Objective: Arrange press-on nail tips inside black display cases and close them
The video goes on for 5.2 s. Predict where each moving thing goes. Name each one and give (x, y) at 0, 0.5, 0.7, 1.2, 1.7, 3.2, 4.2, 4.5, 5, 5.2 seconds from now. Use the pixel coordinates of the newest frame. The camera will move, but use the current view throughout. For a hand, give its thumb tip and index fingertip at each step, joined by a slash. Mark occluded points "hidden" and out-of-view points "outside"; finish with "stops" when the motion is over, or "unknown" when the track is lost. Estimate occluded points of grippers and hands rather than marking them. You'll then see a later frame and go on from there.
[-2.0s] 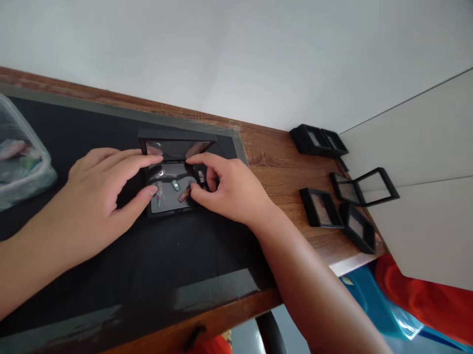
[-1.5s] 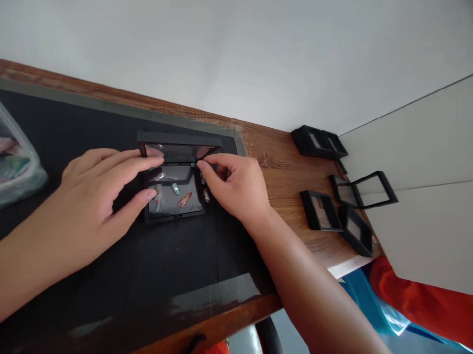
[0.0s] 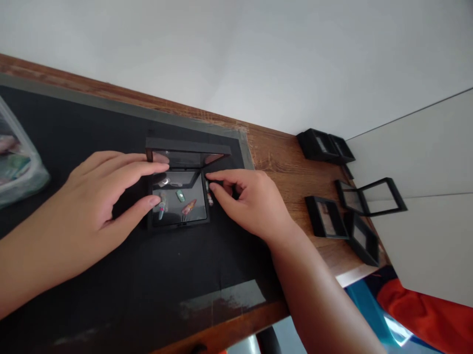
short silver nail tip: (163, 182) (163, 182) (163, 182) (163, 182) (163, 182) (165, 195) (167, 200) stops
left hand: (153, 194)/(168, 167) (153, 194)/(167, 168) (153, 194)/(167, 167) (154, 195)/(165, 169) (153, 205)/(170, 179) (154, 201)/(165, 187) (157, 202)/(167, 193) (155, 202)/(165, 195) stops
right hand: (215, 185)/(204, 179) (218, 196)/(204, 194) (217, 205)/(203, 195) (213, 193)/(209, 194) (192, 194)/(194, 199) (199, 198)/(177, 195) (181, 195)/(168, 190) (179, 193)/(169, 189) (178, 194)/(166, 186) (177, 194)/(163, 185)

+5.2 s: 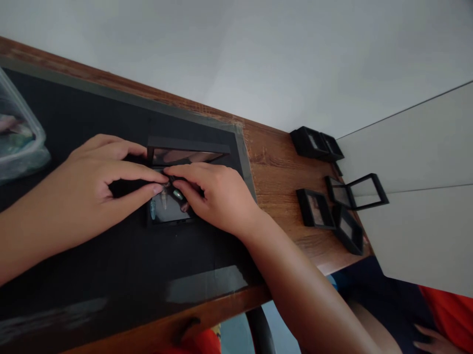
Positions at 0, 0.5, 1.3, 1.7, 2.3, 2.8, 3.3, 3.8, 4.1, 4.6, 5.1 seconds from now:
long clear nail tip: (164, 201) (164, 201) (163, 202) (175, 210) stops
short silver nail tip: (168, 185) (169, 186) hidden hidden (166, 187) (166, 180) (168, 180) (167, 174) stops
short pink patterned nail tip: (190, 170) (190, 170) (190, 170) (190, 170) (190, 170) (190, 170) (187, 168) (204, 164) (196, 172) (200, 173) (184, 173)
left hand: (155, 182)/(161, 182) (154, 183)/(160, 179) (164, 177)/(167, 180) (163, 177)/(160, 185) (160, 186)/(159, 185) (159, 180)/(159, 188) (164, 179)/(163, 176) (159, 179)/(160, 168) (158, 181)/(161, 167) (154, 181)/(163, 168) (162, 183)/(169, 175)
right hand: (175, 180)/(161, 171) (183, 184)/(167, 177) (173, 179)/(165, 173) (173, 181)/(164, 174) (174, 180)/(163, 176) (186, 182)/(176, 179) (194, 176)/(188, 169) (205, 167)/(205, 174) (203, 169)/(189, 173) (204, 173)/(199, 175) (199, 175)/(179, 172)

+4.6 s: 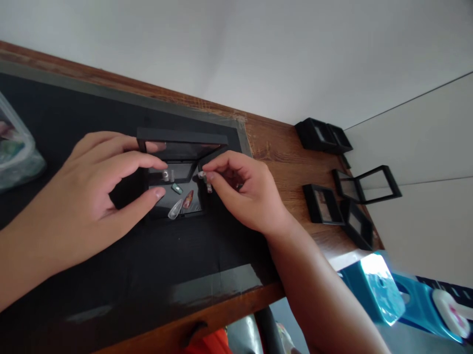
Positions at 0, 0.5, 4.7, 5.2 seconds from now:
short pink patterned nail tip: (202, 174) (185, 174) (180, 179) (180, 179)
left hand: (154, 184)/(163, 170) (162, 185)/(169, 177) unknown
right hand: (206, 173)/(201, 175) (200, 176)/(180, 174) (207, 183)/(200, 174) (208, 189)/(206, 178)

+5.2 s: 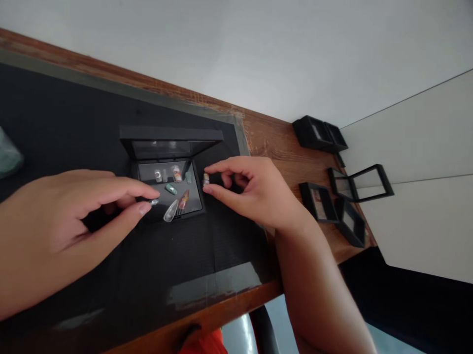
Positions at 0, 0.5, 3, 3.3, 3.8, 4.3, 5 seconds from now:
shiny green nail tip: (171, 189) (171, 189) (171, 202) stops
short beige patterned nail tip: (206, 180) (172, 168) (184, 175) stops
right hand: (203, 187)/(202, 175) (167, 178)/(164, 162) (176, 222)/(169, 223) (179, 221)/(170, 229) (178, 221)/(171, 219) (184, 205)/(189, 209) (172, 200)/(179, 197)

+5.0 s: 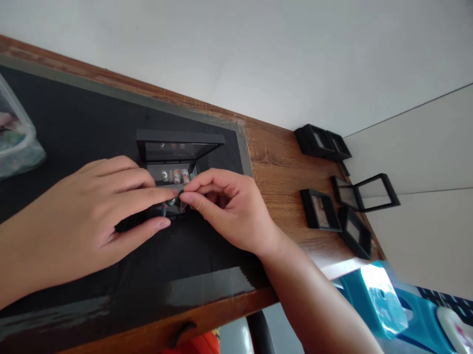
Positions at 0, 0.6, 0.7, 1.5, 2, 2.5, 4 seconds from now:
left hand: (159, 217)/(182, 193) (156, 222)/(174, 201) (157, 222)/(175, 203) (163, 209)/(168, 195) (166, 211)/(171, 197) (160, 207)/(168, 199) (159, 213)/(174, 189)
right hand: (174, 197)/(181, 195) (184, 194)/(177, 178) (185, 193)/(178, 177) (185, 207)/(190, 204) (203, 198)/(181, 202) (180, 213)/(158, 193) (209, 196)/(191, 201)

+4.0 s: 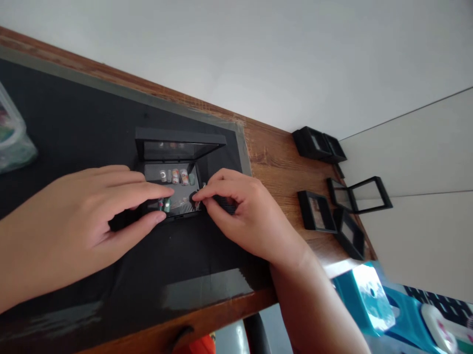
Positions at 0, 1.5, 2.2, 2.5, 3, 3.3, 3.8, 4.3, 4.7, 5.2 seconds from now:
long orange-brown nail tip: (197, 205) (191, 209) (190, 205) (187, 204) stops
short dark glitter nail tip: (205, 184) (205, 184) (205, 184) (205, 184) (205, 184) (205, 184) (205, 184) (211, 183) (195, 202) (194, 200)
left hand: (157, 214)/(172, 189) (153, 213)/(165, 193) (154, 214)/(161, 195) (155, 213)/(162, 195) (161, 209)/(161, 199) (157, 207)/(157, 195) (158, 213)/(156, 198) (156, 215)/(158, 196) (156, 210)/(157, 196) (159, 207)/(161, 198)
right hand: (208, 197)/(190, 203) (198, 211)/(194, 186) (190, 215)/(182, 172) (185, 217)/(178, 177) (183, 215)/(176, 182) (183, 220)/(180, 181) (209, 194)/(196, 169) (214, 190)/(205, 165) (197, 206)/(186, 190) (198, 204)/(187, 181)

